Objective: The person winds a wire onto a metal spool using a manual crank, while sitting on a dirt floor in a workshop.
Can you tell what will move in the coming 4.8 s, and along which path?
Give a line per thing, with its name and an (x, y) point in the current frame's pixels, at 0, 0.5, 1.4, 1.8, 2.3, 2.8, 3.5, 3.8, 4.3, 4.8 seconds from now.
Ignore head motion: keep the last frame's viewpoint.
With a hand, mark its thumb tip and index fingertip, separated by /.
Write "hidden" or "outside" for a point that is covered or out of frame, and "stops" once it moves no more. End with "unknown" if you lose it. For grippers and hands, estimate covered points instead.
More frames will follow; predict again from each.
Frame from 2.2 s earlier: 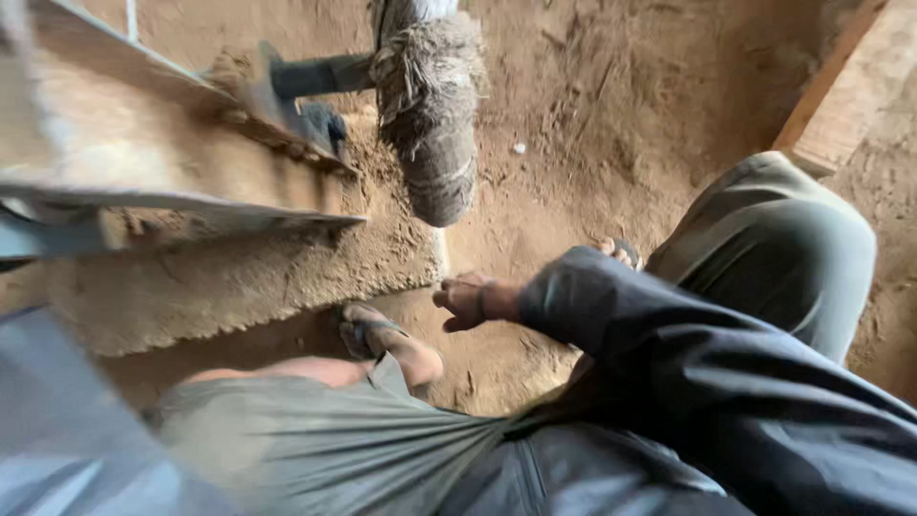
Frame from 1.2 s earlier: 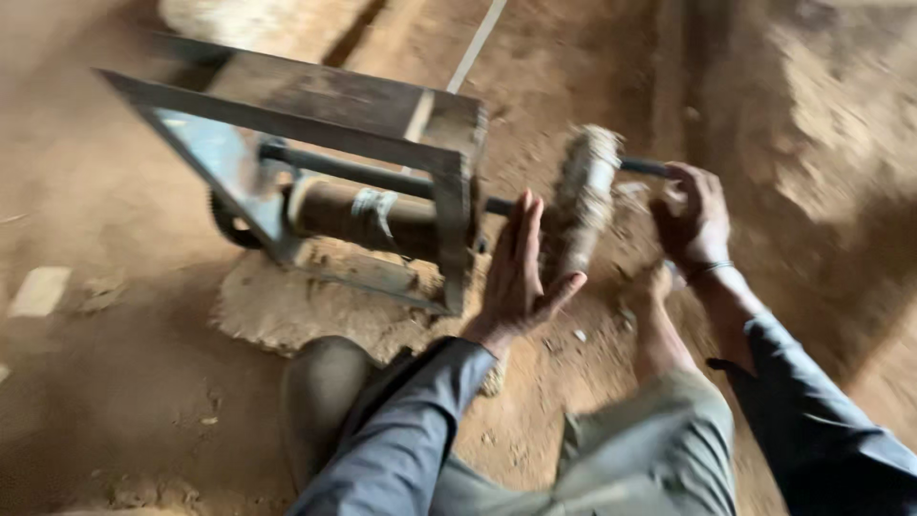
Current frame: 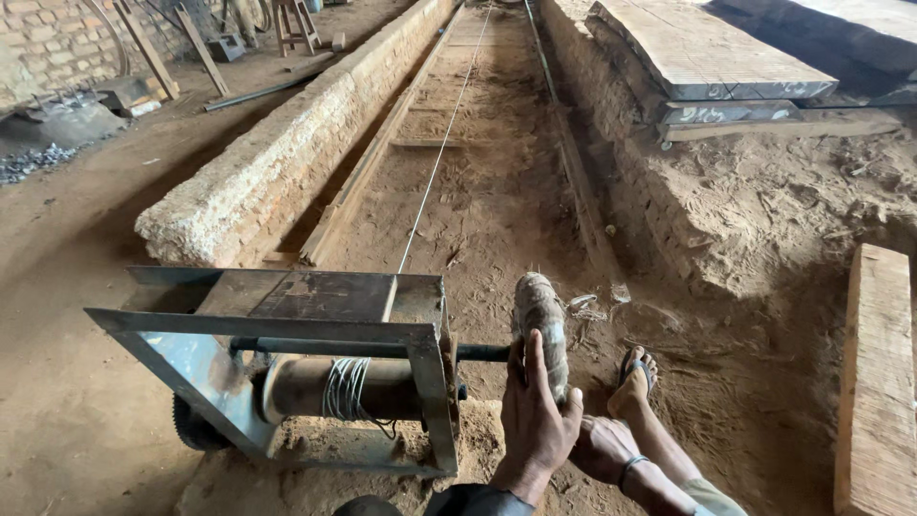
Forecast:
cloth-wrapped winch crank wheel with handle: (540, 338) (535, 343) (541, 356) (559, 336) (544, 342) (535, 373) (529, 362) (532, 361) (535, 367) (536, 353)
left hand: (576, 390)/(529, 330) (568, 365)/(537, 310) (581, 386)/(550, 333) (597, 395)/(551, 326) (578, 405)/(530, 341) (565, 421)/(522, 352) (576, 402)/(525, 333) (576, 403)/(521, 335) (572, 399)/(527, 329) (569, 393)/(530, 335)
right hand: (563, 442)/(568, 434) (567, 454)/(575, 451) (547, 405)/(558, 399) (547, 344)/(559, 338) (581, 409)/(593, 398) (563, 375)/(561, 375) (551, 373)/(551, 369) (578, 429)/(594, 427) (559, 426)/(560, 425) (563, 292)/(581, 297)

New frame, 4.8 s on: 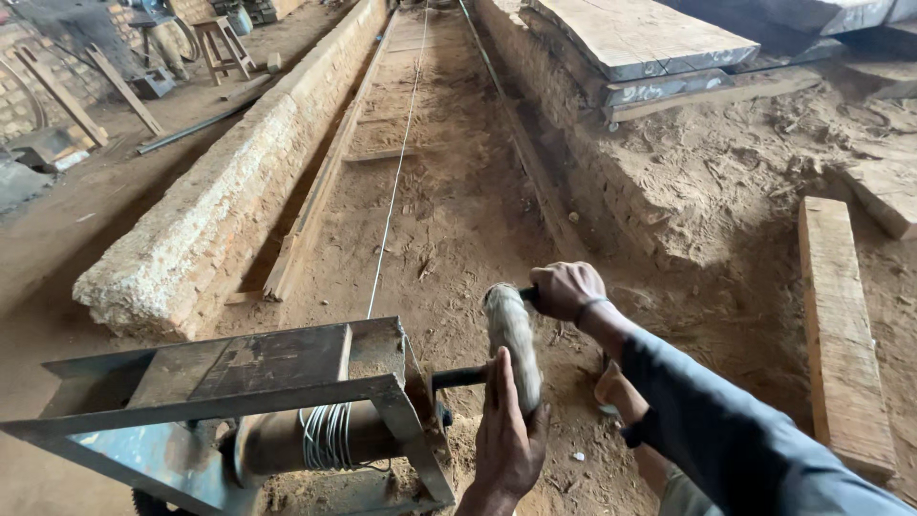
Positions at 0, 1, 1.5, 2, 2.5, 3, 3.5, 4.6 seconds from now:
cloth-wrapped winch crank wheel with handle: (513, 358) (514, 351) (520, 366) (511, 359) (518, 365) (514, 362) (509, 394) (493, 384)
left hand: (547, 403)/(499, 350) (546, 397)/(497, 345) (543, 390)/(494, 343) (547, 394)/(498, 348) (551, 402)/(507, 357) (545, 403)/(501, 359) (415, 362)/(402, 361) (306, 314)/(291, 324)
right hand: (529, 295)/(547, 297) (539, 319)/(566, 315) (551, 412)/(561, 413) (641, 478)/(641, 445) (705, 355)/(714, 326) (628, 426)/(616, 387) (565, 482)/(536, 419) (554, 462)/(555, 434)

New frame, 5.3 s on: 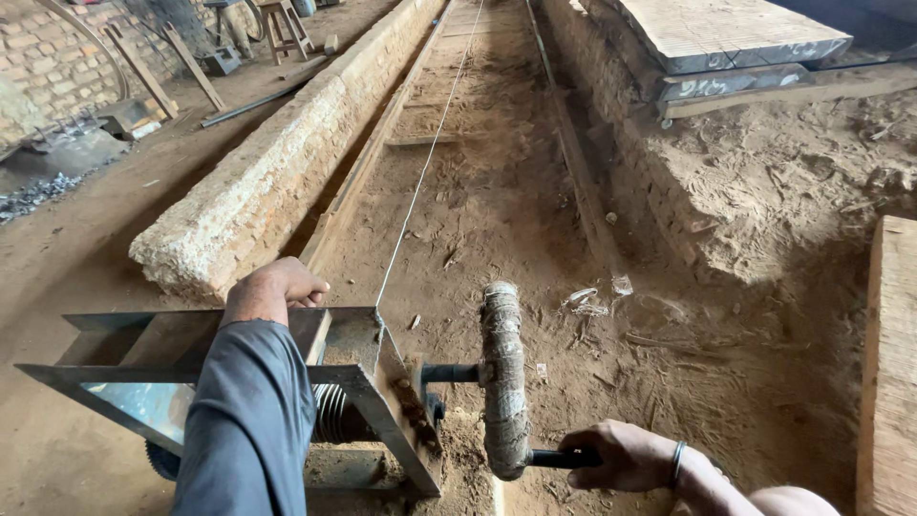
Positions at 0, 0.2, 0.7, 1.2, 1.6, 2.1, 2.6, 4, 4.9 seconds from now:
right hand: (572, 482)/(569, 465) (573, 489)/(580, 478) (563, 492)/(575, 474) (561, 498)/(571, 471) (561, 500)/(560, 461) (562, 501)/(562, 459) (565, 505)/(552, 450) (518, 485)/(514, 449) (526, 458)/(525, 449)

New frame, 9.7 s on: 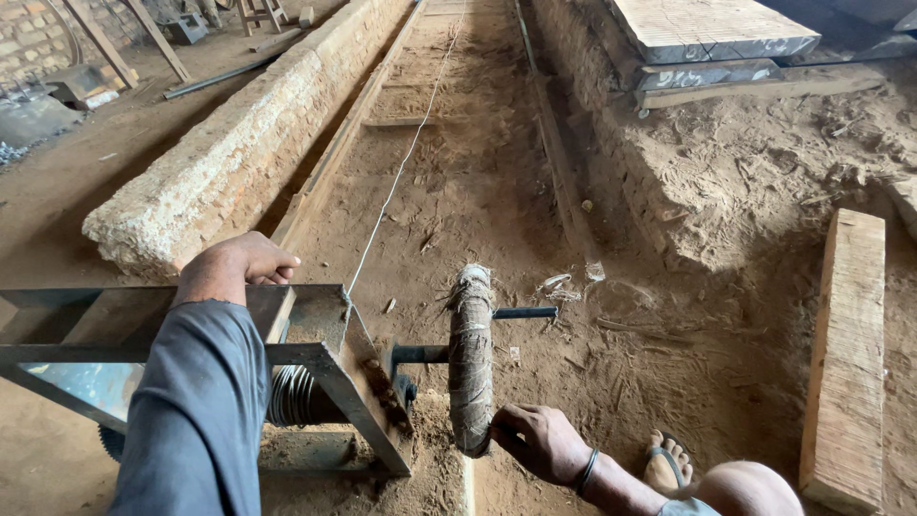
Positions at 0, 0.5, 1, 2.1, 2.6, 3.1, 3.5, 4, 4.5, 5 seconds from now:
right hand: (495, 434)/(498, 429) (495, 434)/(498, 429) (495, 434)/(498, 428) (494, 433)/(498, 428) (494, 433)/(499, 427) (495, 432)/(500, 428) (496, 438)/(497, 431) (498, 438)/(501, 432) (503, 431)/(503, 423) (504, 410)/(500, 392)

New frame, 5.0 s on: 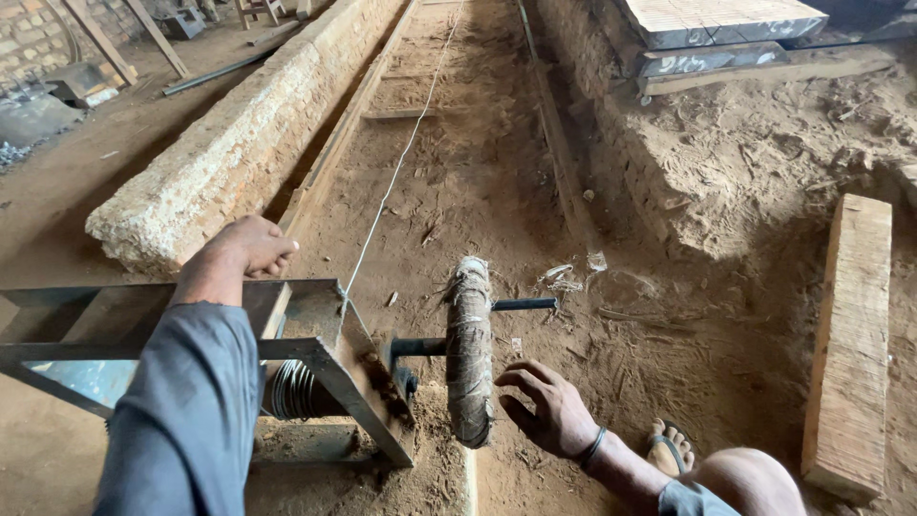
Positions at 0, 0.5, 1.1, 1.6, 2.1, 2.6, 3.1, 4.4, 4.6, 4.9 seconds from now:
cloth-wrapped winch crank wheel with handle: (470, 351) (468, 353) (470, 347) (470, 347) (449, 353) (445, 356) (441, 343) (439, 342) (446, 345) (455, 347)
left hand: (296, 251)/(289, 262) (510, 341)/(494, 310) (511, 346)/(496, 302) (516, 328)/(496, 295) (487, 333)/(467, 301) (476, 348)/(459, 308) (468, 370)/(438, 310) (476, 364)/(442, 302) stops
right hand: (503, 402)/(499, 384) (461, 462)/(470, 395) (476, 441)/(474, 380) (499, 419)/(458, 367) (481, 391)/(464, 352) (472, 371)/(472, 333) (485, 429)/(499, 425) (486, 333)/(490, 314) (482, 322)/(480, 289) (492, 366)/(485, 352)

